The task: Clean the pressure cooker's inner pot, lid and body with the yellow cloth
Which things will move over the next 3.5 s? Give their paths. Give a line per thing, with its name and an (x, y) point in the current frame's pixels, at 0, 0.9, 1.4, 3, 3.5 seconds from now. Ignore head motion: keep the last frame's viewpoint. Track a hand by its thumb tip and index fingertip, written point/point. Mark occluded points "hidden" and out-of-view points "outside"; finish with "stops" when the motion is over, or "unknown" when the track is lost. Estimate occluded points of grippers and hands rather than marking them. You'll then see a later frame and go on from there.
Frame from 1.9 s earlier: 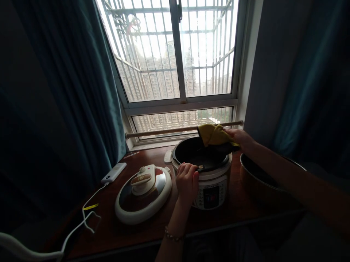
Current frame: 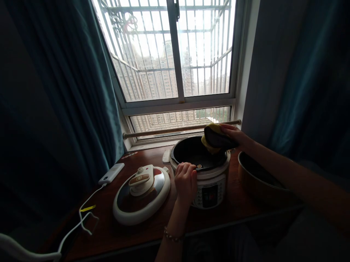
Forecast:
yellow cloth: (217, 139) (222, 172) (219, 144) (215, 159) hidden
left hand: (194, 171)/(198, 170) (194, 172)/(199, 169) (194, 172)/(198, 169) (194, 170)/(198, 166) (190, 152)/(193, 146)
right hand: (220, 129)/(216, 128) (213, 162)/(218, 167) (219, 148)/(217, 151) (213, 159)/(216, 158) (181, 160)/(178, 164)

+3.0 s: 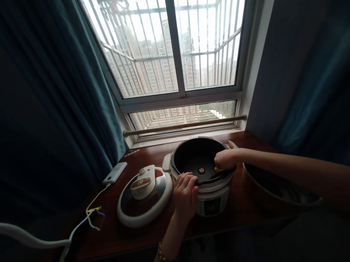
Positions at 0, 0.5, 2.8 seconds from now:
yellow cloth: (219, 168) hidden (174, 155)
left hand: (196, 186)/(200, 180) (191, 171)/(195, 162) (195, 165)/(191, 167)
right hand: (217, 168)/(220, 167) (182, 174)/(178, 178) (218, 176)/(214, 180)

